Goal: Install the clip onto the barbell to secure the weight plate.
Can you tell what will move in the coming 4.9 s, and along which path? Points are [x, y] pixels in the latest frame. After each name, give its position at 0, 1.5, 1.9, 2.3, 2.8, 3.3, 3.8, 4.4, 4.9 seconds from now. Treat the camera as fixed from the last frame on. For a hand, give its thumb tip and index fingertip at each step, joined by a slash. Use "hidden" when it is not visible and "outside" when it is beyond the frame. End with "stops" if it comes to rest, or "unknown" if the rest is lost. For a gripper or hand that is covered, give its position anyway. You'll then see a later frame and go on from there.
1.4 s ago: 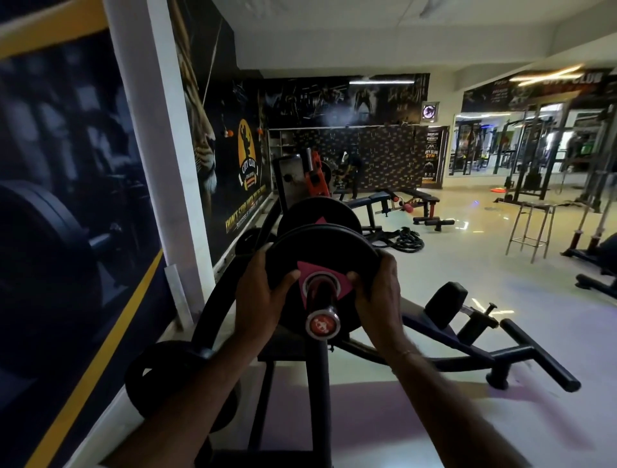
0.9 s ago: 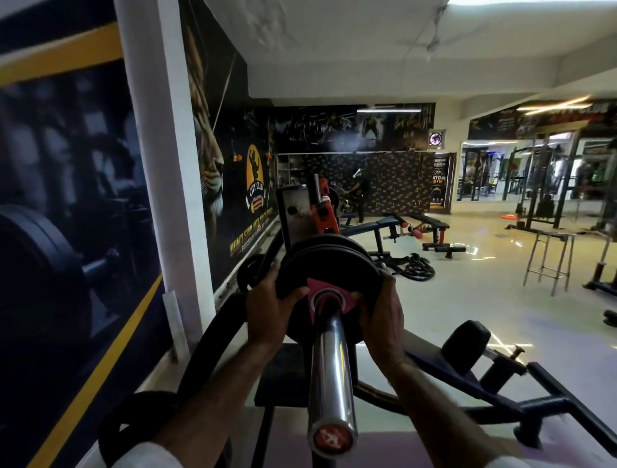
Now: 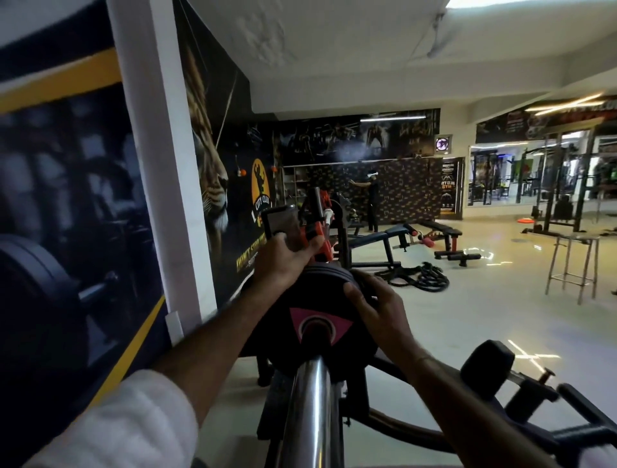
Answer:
orange barbell clip: [317, 241] [301, 272] outside outside outside [315, 336] [315, 336] [318, 333] [322, 331]
left hand: [327, 234]/[306, 248] [273, 275]/[279, 268] outside outside outside/[279, 433] [302, 336]/[308, 346] [297, 331]/[314, 356] [302, 333]/[314, 348] [298, 331]/[323, 348]
right hand: [348, 284]/[350, 268] [353, 299]/[328, 288] outside outside outside/[341, 439] [322, 338]/[340, 352] [309, 304]/[326, 344] [327, 306]/[336, 332] [339, 325]/[337, 338]

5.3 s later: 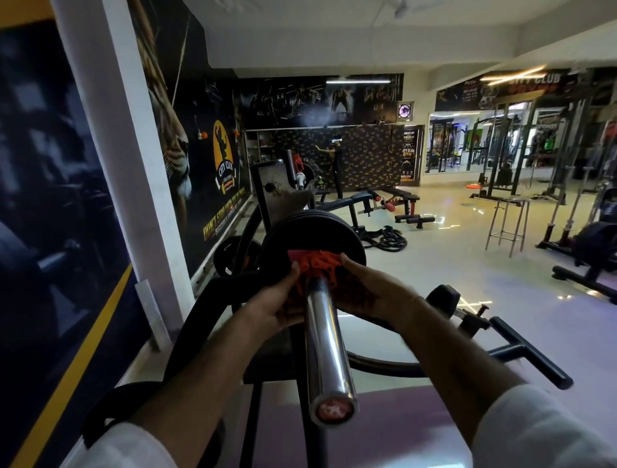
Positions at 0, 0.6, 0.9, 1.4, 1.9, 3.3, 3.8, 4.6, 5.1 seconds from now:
left hand: [303, 264]/[312, 284] [478, 275]/[428, 241] outside/[604, 291] outside outside [564, 219]/[550, 219] [496, 208]/[485, 210] [411, 192]/[404, 195] [367, 189]/[361, 192]
right hand: [334, 257]/[330, 277] [518, 274]/[496, 263] outside outside outside [576, 216]/[568, 217] [502, 205]/[495, 205] [411, 189]/[405, 191] [366, 187]/[361, 189]

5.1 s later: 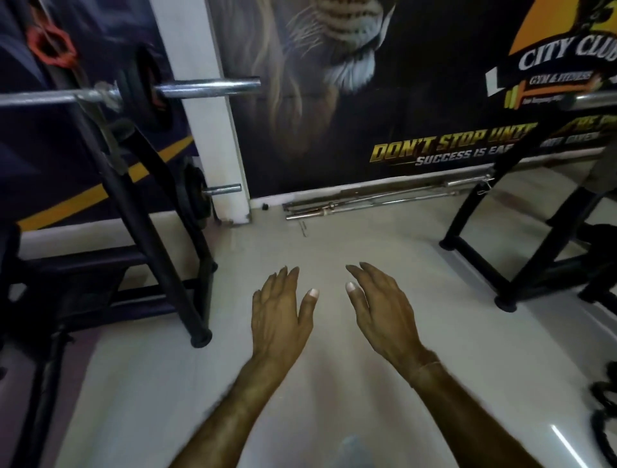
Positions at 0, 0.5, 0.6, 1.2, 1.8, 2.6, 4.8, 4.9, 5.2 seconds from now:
orange barbell clip: [52, 45] [52, 45] [52, 45] [52, 45] [51, 37] outside [222, 118] [218, 117] [181, 117]
left hand: [311, 290]/[293, 268] [299, 170]/[279, 165] [292, 154]/[273, 148] [221, 65]/[195, 53] [132, 15]/[101, 23] [73, 28]/[54, 51] unknown
right hand: [352, 284]/[350, 267] [327, 160]/[317, 157] [318, 147]/[308, 143] [243, 39]/[228, 30] [156, 43]/[130, 33] [142, 43]/[124, 37] [267, 78]/[255, 73] [263, 76]/[251, 71] [224, 78]/[219, 73]

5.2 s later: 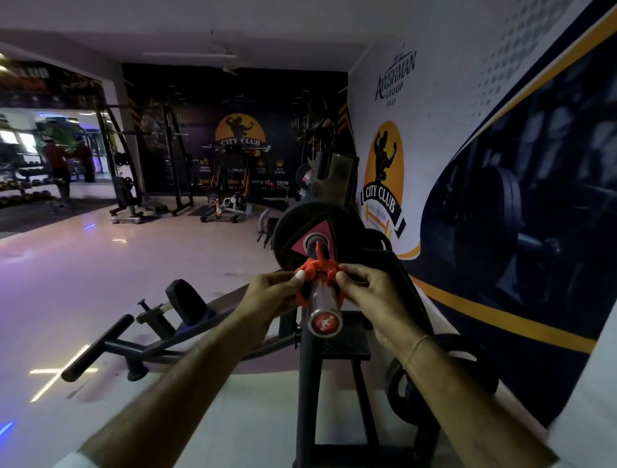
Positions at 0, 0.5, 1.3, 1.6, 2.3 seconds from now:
orange barbell clip: [319, 281] [315, 243] stops
left hand: [305, 278]/[305, 279] [309, 241]/[314, 256] [307, 249]/[305, 256] [309, 247]/[305, 255] [311, 240]/[308, 254]
right hand: [337, 275]/[336, 265] [328, 243]/[333, 252] [325, 220]/[336, 248] [333, 224]/[332, 245] [334, 233]/[332, 247]

